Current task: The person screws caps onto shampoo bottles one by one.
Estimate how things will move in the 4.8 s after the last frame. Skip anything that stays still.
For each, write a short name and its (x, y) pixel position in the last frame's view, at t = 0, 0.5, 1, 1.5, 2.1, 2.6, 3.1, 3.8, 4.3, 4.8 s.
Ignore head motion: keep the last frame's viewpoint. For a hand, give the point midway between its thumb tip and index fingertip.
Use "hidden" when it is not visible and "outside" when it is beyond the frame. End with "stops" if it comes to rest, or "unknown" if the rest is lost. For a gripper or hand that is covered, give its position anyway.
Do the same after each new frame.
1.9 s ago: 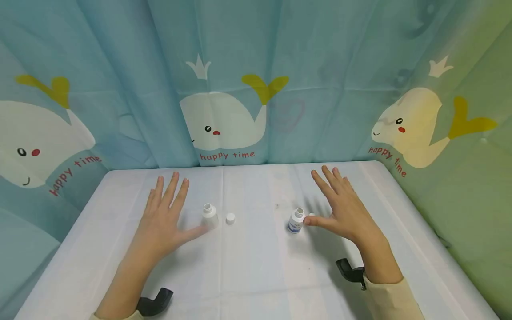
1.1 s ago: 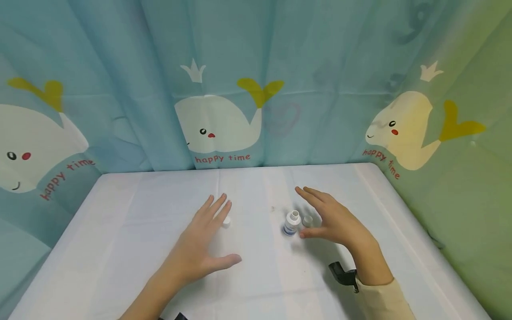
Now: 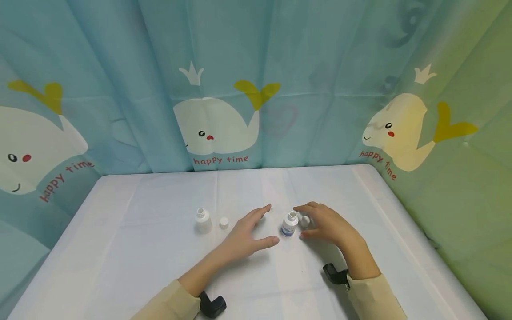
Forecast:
small white bottle with blue label: (290, 224) (290, 224) (290, 223) (290, 223) (286, 225) (267, 227) (261, 229) (258, 232) stops
white screw cap: (305, 221) (305, 221) (305, 221) (306, 219) (305, 212) (288, 211) (269, 217) (271, 221) (269, 223) (269, 226)
left hand: (275, 222) (288, 221) (293, 222) (293, 224) (288, 227) (271, 228) (266, 229) stops
right hand: (298, 224) (300, 227) (305, 227) (305, 223) (301, 216) (287, 215) (271, 220) (269, 221) (270, 225) (267, 228)

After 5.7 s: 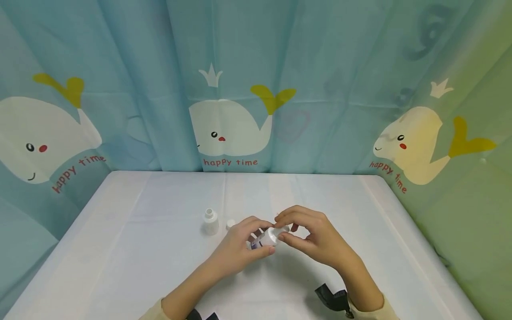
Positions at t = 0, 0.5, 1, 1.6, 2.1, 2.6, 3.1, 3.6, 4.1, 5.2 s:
small white bottle with blue label: (266, 239) (266, 238) (266, 238) (266, 239) (266, 239) (266, 238) (266, 239) (265, 239) (265, 240) (297, 214)
white screw cap: (282, 232) (281, 229) (281, 230) (281, 230) (281, 232) (281, 229) (282, 232) (281, 232) (281, 231) (300, 203)
left hand: (276, 239) (276, 238) (275, 238) (276, 239) (275, 238) (275, 238) (275, 240) (275, 238) (276, 240) (301, 212)
right hand: (278, 233) (279, 230) (278, 234) (276, 232) (277, 234) (276, 234) (277, 237) (277, 234) (278, 235) (302, 212)

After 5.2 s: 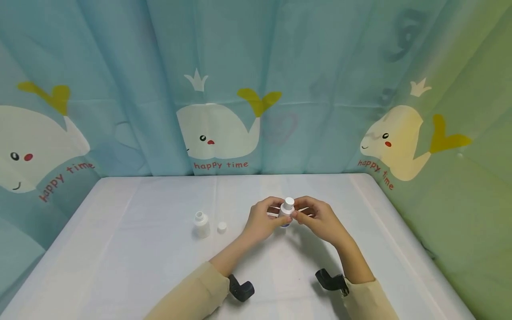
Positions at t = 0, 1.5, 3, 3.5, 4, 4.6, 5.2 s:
small white bottle with printed label: (202, 226) (202, 226) (202, 226) (200, 224) (201, 224) (207, 216) (225, 222)
white screw cap: (222, 228) (222, 228) (222, 228) (222, 228) (222, 229) (230, 224) (243, 216)
left hand: (290, 211) (290, 212) (197, 217) (200, 224) (203, 225) (209, 218) (227, 225)
right hand: (291, 211) (297, 207) (222, 224) (214, 233) (219, 232) (228, 228) (242, 218)

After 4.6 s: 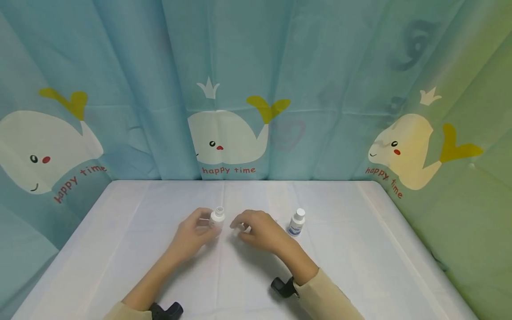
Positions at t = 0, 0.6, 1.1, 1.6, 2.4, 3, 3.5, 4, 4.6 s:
small white bottle with printed label: (216, 220) (234, 226) (236, 235) stops
white screw cap: (238, 228) (252, 221) (250, 226) stops
left hand: (217, 222) (234, 230) (238, 238) stops
right hand: (235, 232) (250, 223) (249, 227) (245, 228) stops

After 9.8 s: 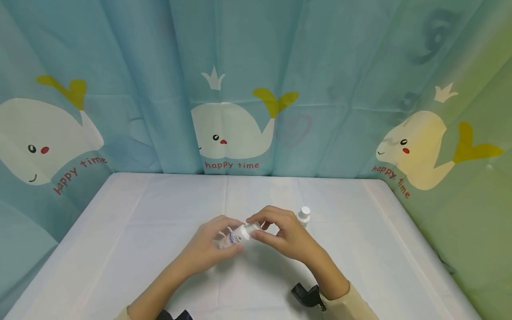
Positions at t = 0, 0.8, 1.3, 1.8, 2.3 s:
small white bottle with printed label: (238, 236) (237, 236) (236, 236) (237, 235) (229, 223)
white screw cap: (254, 228) (252, 229) (252, 229) (254, 228) (232, 212)
left hand: (243, 238) (243, 239) (242, 239) (244, 239) (231, 224)
right hand: (250, 230) (249, 232) (246, 233) (248, 232) (238, 223)

